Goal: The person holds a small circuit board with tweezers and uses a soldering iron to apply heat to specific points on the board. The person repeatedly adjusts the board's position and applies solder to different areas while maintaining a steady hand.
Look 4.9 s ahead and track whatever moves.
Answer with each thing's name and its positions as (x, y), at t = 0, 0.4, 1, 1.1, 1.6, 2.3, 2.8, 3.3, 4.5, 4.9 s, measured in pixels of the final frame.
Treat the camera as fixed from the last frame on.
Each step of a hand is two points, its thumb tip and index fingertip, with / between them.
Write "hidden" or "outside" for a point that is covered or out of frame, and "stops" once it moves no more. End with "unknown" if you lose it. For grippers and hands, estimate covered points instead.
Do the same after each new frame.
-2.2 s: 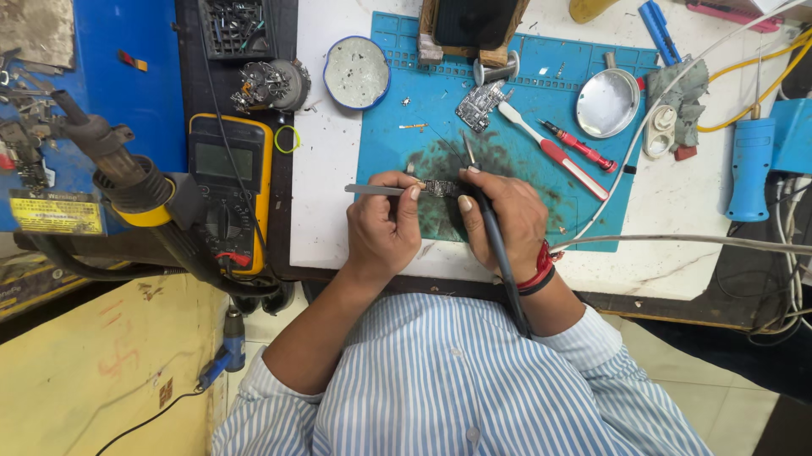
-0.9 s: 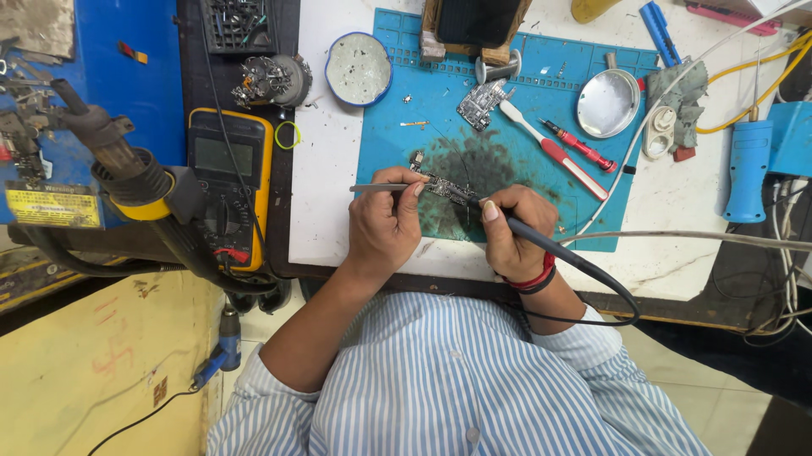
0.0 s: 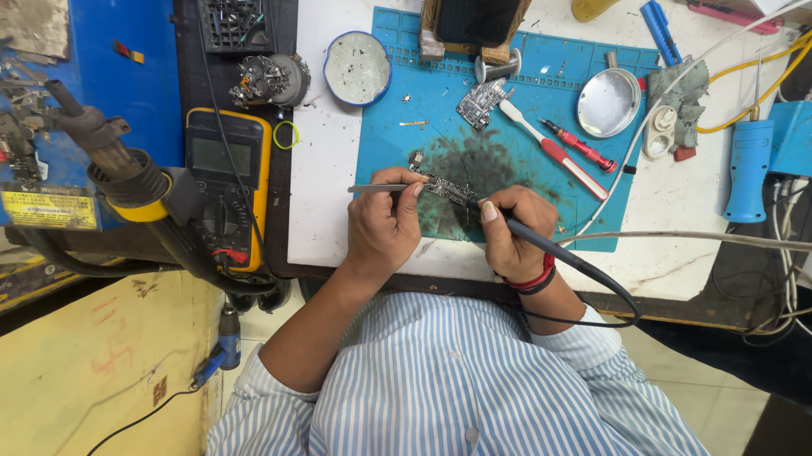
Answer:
right hand: (487, 202)/(490, 209) (487, 202)/(489, 208) (490, 202)/(491, 208) (489, 202)/(491, 207) (487, 201)/(490, 208) (488, 200)/(489, 207) (490, 199)/(490, 205) (490, 199)/(492, 205) (487, 199)/(487, 205) (497, 191)/(498, 187)

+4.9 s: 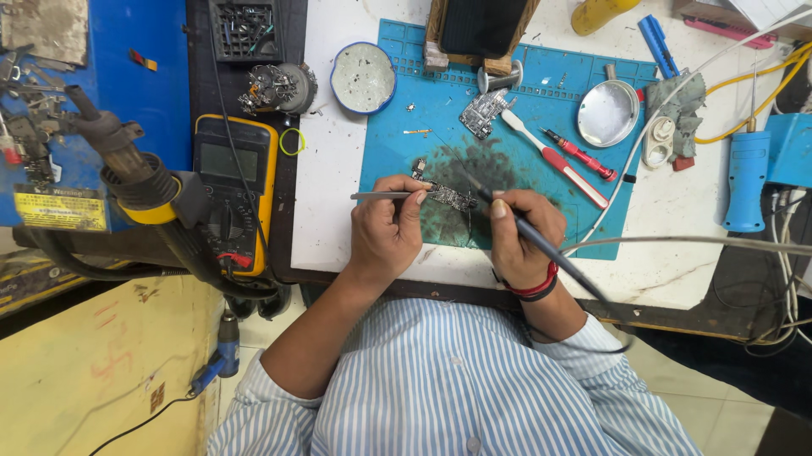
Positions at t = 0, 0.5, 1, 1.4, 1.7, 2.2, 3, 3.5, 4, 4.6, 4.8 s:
right hand: (499, 198)/(499, 195) (497, 203)/(503, 214) stops

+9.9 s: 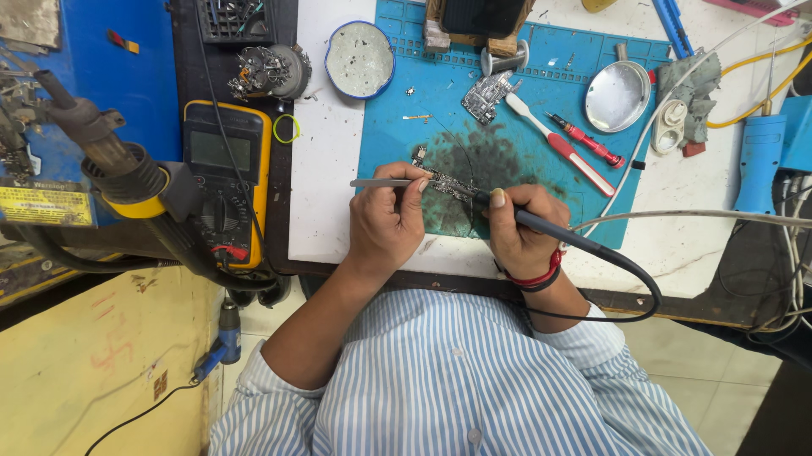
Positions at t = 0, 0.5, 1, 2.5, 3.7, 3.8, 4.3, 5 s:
dark gray soldering iron: (528, 219) (528, 218) (529, 218) (520, 233) (512, 239) stops
right hand: (498, 189)/(504, 203) (499, 188)/(505, 202) (499, 187)/(506, 200) (489, 199)/(499, 194) (478, 211)/(488, 211) stops

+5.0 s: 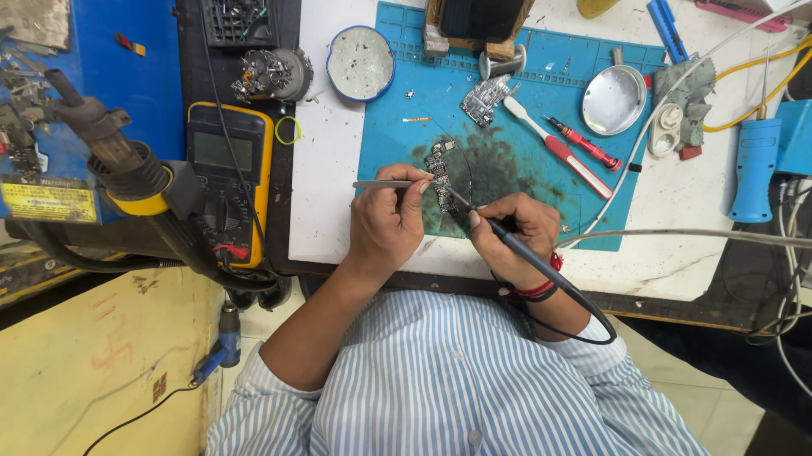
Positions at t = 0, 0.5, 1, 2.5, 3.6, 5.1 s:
metal tweezers: (392, 184) (392, 186) (391, 185) (391, 186) (364, 181) (389, 185)
dark gray soldering iron: (511, 242) (509, 242) (511, 243) (512, 241) (477, 222) (504, 242)
left hand: (424, 179)/(417, 179) (424, 181)/(418, 180) (423, 182)/(417, 180) (423, 182)/(417, 179) (403, 173)/(397, 171) (424, 179)/(418, 176)
right hand: (476, 214)/(486, 213) (475, 214)/(485, 214) (474, 215)/(485, 214) (478, 213)/(488, 213) (466, 200)/(459, 177) (469, 212)/(482, 211)

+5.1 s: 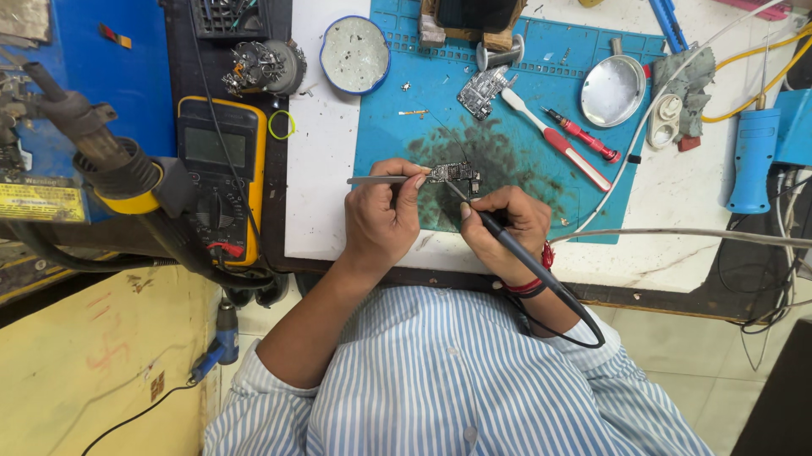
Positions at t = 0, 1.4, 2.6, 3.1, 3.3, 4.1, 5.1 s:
right hand: (467, 206)/(480, 205) (468, 204)/(478, 203) (466, 204)/(477, 203) (467, 205)/(475, 205) (468, 206)/(477, 206) (486, 200)/(490, 203) (486, 198)/(488, 202)

